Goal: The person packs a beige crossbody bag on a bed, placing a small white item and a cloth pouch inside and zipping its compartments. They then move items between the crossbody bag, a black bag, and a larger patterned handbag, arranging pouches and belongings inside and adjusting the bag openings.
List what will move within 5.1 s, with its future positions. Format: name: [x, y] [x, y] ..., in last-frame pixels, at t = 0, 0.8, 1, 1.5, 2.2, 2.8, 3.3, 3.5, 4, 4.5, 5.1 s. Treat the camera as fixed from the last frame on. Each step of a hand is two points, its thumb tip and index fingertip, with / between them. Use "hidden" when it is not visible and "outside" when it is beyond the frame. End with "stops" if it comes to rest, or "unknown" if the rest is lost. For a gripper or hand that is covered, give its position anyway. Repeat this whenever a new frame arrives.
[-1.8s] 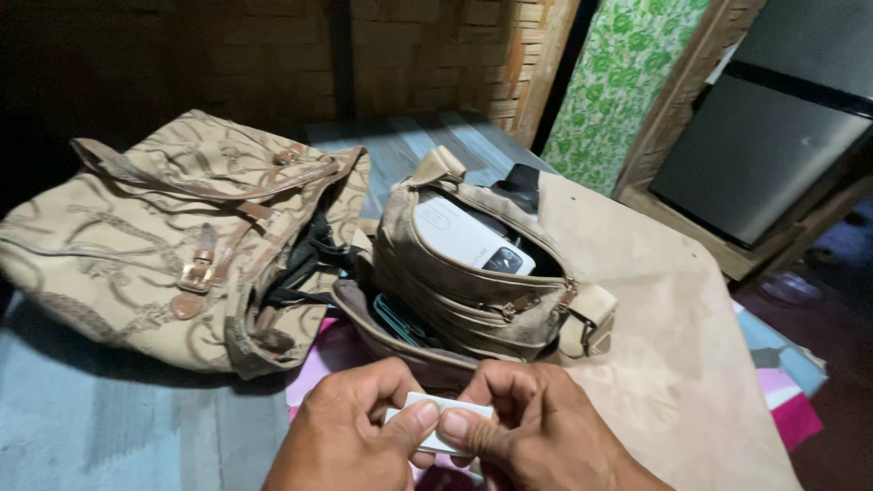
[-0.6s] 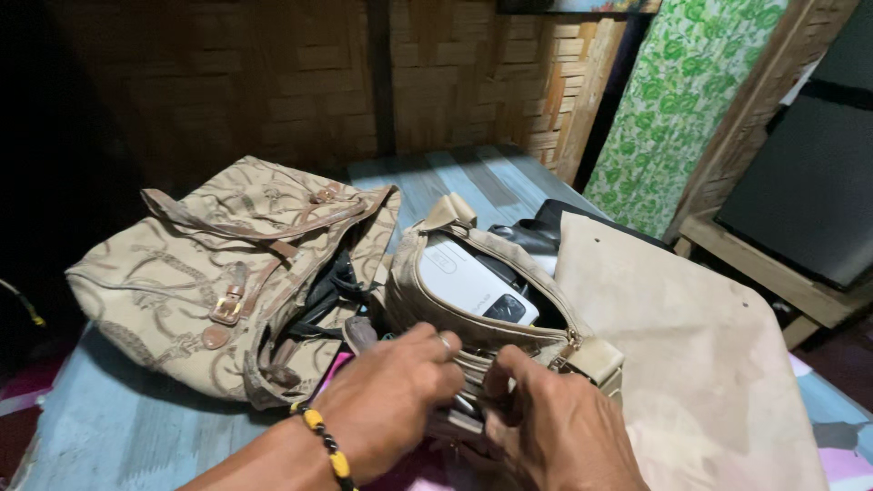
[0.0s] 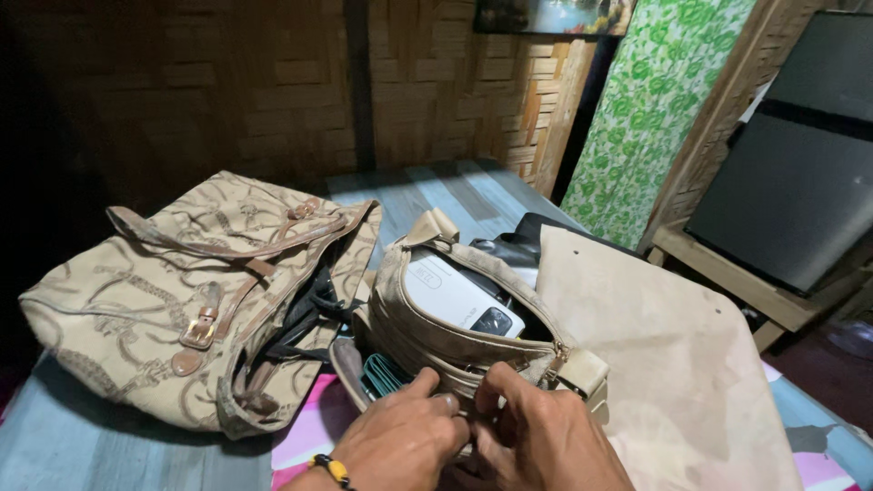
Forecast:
beige cloth pouch with printed logo: [655, 361] [649, 350] [664, 347] [676, 366] [662, 325] [724, 242] [680, 343] [663, 347] [611, 365] [624, 357] [619, 354]
beige crossbody bag: [461, 334] [447, 329] [434, 320] [414, 348] stops
left hand: [442, 454]/[441, 452] [581, 407]/[588, 385] [534, 408]/[543, 387] [600, 415]/[598, 407] [635, 129]/[616, 124] [833, 354]/[769, 360] [625, 343]/[538, 290] [612, 371]/[532, 331] [544, 426]/[510, 391] [522, 400]/[489, 382] [527, 435]/[504, 393]
right hand: [484, 429]/[486, 400] [724, 386]/[761, 372] [735, 379]/[747, 385] [753, 392]/[754, 396] [676, 333]/[664, 346] [752, 327]/[729, 317] [714, 396]/[740, 386] [715, 404]/[715, 394] [704, 396]/[710, 398] [732, 373]/[721, 380] [725, 399]/[716, 409]

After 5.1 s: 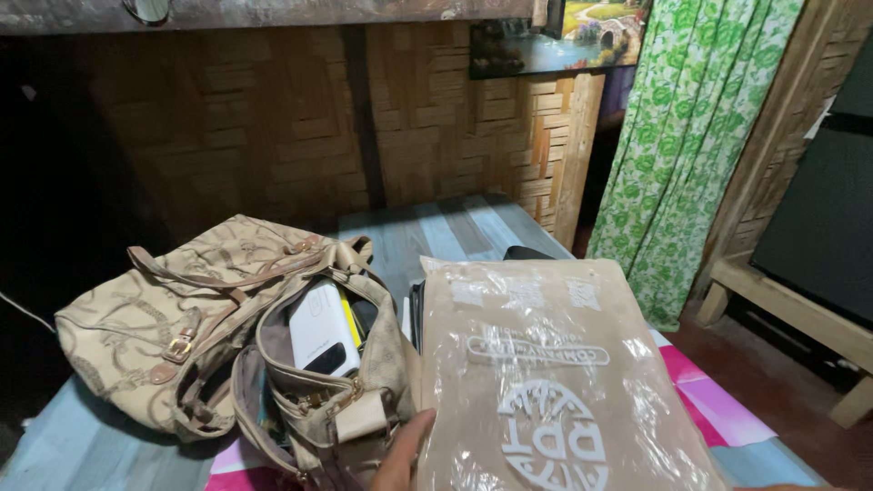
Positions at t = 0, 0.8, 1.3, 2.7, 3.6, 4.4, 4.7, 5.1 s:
beige cloth pouch with printed logo: [546, 389] [528, 385] [520, 384] [574, 370] [608, 398] [647, 327] [640, 364] [593, 413]
left hand: [451, 465]/[440, 421] outside outside/[671, 482] [566, 462]/[565, 446] outside/[482, 487] [467, 291]/[477, 285] [517, 395]/[515, 394] [479, 425]/[468, 409]
right hand: [697, 451]/[696, 463] [727, 489]/outside [683, 488]/outside [744, 366]/[739, 392] [828, 418]/[759, 401] [806, 388]/[756, 383] [787, 411]/[772, 427] [738, 418]/[756, 458]

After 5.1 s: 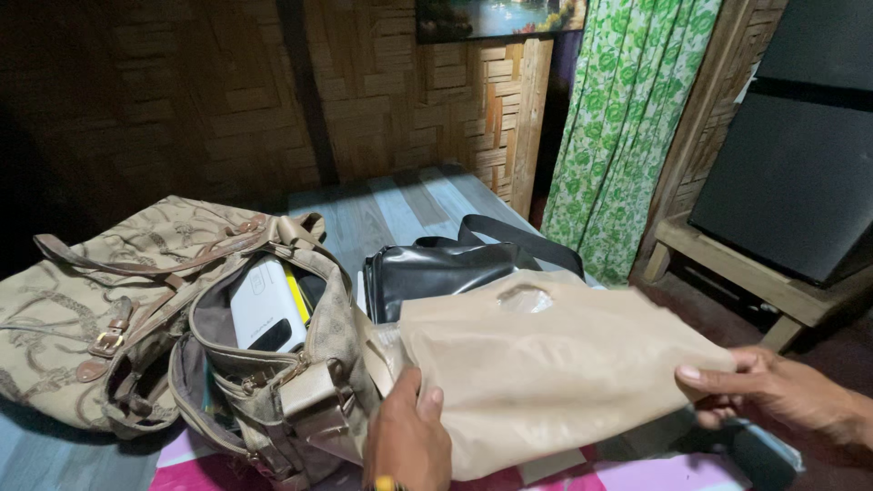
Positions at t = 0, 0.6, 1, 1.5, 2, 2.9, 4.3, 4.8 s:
beige cloth pouch with printed logo: [546, 375] [533, 399] [551, 402] [571, 400] [580, 397] [540, 392] [596, 408] [513, 425]
left hand: [435, 396]/[424, 382] [417, 481]/[414, 484] [428, 483]/[406, 468] [449, 490]/[414, 433] [495, 337]/[513, 304] [481, 413]/[451, 408] [508, 434]/[564, 396] [454, 431]/[466, 402]
right hand: [677, 369]/[692, 403] [652, 378]/[705, 405] [681, 398]/[693, 415] [625, 490]/[635, 458] [680, 415]/[696, 409] [610, 400]/[632, 421] [655, 485]/[650, 407] outside/[582, 406]

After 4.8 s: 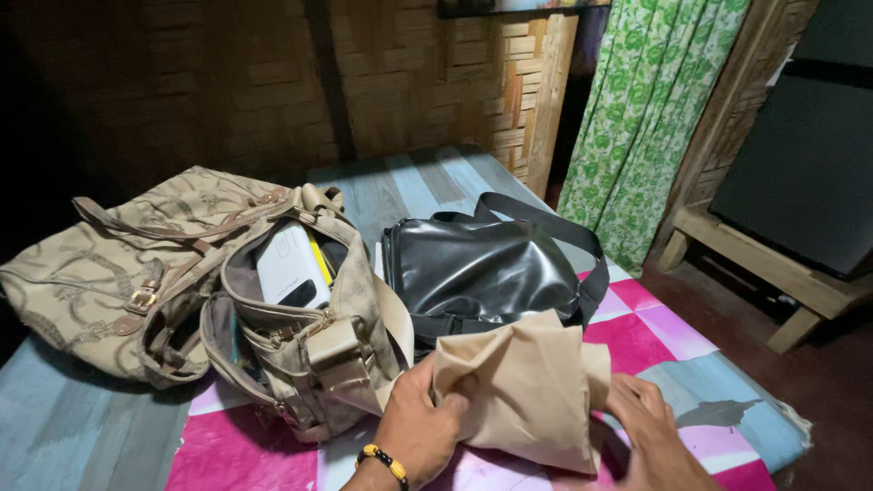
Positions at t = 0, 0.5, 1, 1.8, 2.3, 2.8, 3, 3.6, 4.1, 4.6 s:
beige cloth pouch with printed logo: [521, 393] [534, 379] [418, 205] [326, 224] [281, 310] [313, 269] [298, 220] [227, 296] [272, 301] [322, 285]
beige crossbody bag: [300, 321] [300, 321] [300, 321] [300, 321] [300, 321] [300, 321] [300, 321] [300, 321] [314, 315] [336, 307]
left hand: [465, 394]/[477, 368] [477, 377]/[466, 402] [381, 229]/[387, 227] [273, 234]/[296, 228] [255, 312]/[284, 282] [283, 263]/[261, 281] [259, 212]/[254, 236] [220, 319]/[249, 297] [223, 311]/[252, 289] [321, 258]/[338, 269]
right hand: [572, 472]/[588, 379] [577, 360]/[569, 372] [486, 202]/[484, 233] [343, 249]/[371, 252] [315, 295]/[301, 272] [325, 269]/[342, 272] [306, 221]/[329, 226] [241, 318]/[256, 244] [382, 331]/[380, 288] [401, 292]/[414, 254]

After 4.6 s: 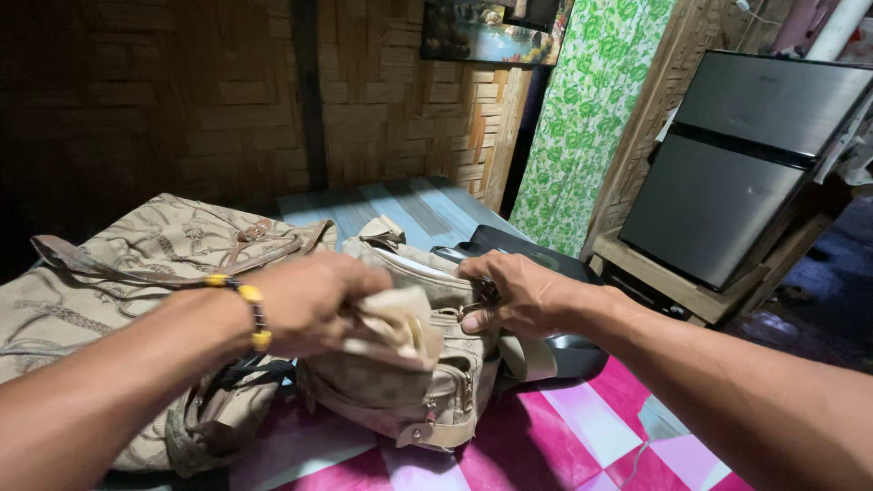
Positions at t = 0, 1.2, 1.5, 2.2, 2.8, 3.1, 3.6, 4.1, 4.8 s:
beige cloth pouch with printed logo: [389, 331] [377, 299] [371, 307] [403, 412] [381, 417] hidden hidden hidden hidden
beige crossbody bag: [416, 355] [425, 330] [416, 337] [396, 349] [394, 356] [395, 372] [391, 374] [392, 374] [385, 368]
left hand: [391, 303]/[401, 313] [361, 297]/[376, 284] [349, 301]/[374, 287] [357, 430]/[365, 423] [344, 462]/[373, 411] [331, 461]/[350, 438] [344, 419]/[341, 403] [385, 424]/[363, 415] [317, 431]/[309, 408]
right hand: [462, 332]/[462, 292] [361, 424]/[394, 369] [368, 423]/[366, 387] [404, 478]/[389, 454] [430, 450]/[409, 423] [425, 468]/[403, 426] [433, 450]/[447, 419] [426, 430]/[459, 420] [421, 457]/[433, 410]

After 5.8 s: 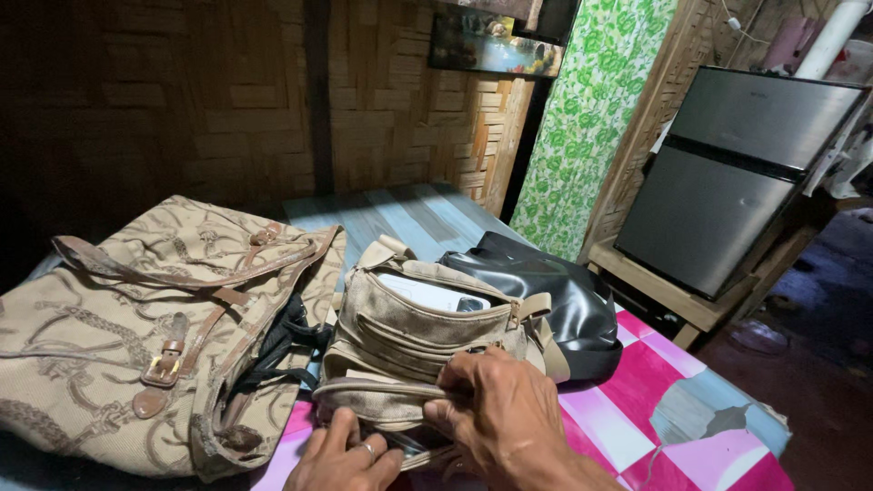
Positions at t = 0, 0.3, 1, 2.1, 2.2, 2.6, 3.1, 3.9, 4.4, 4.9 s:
packet of cotton swabs: [398, 442] [384, 442] hidden [387, 442] [375, 424] [409, 447] [454, 451] [449, 462] [426, 463] [442, 471]
left hand: [386, 480]/[397, 454] [357, 453]/[362, 422] [385, 483]/[398, 457] [358, 438]/[343, 442] [339, 417]/[330, 416] [398, 395]/[382, 398] [408, 385]/[413, 396] [397, 393]/[402, 400] [408, 386]/[401, 401] [421, 406]/[417, 413]
right hand: [429, 410]/[447, 386] [427, 411]/[446, 384] [422, 423]/[447, 390] [434, 409]/[454, 390] [436, 412]/[455, 394] [471, 415]/[446, 406] [500, 399]/[503, 415] [502, 406]/[503, 422] [477, 411]/[481, 428] [448, 410]/[452, 421]

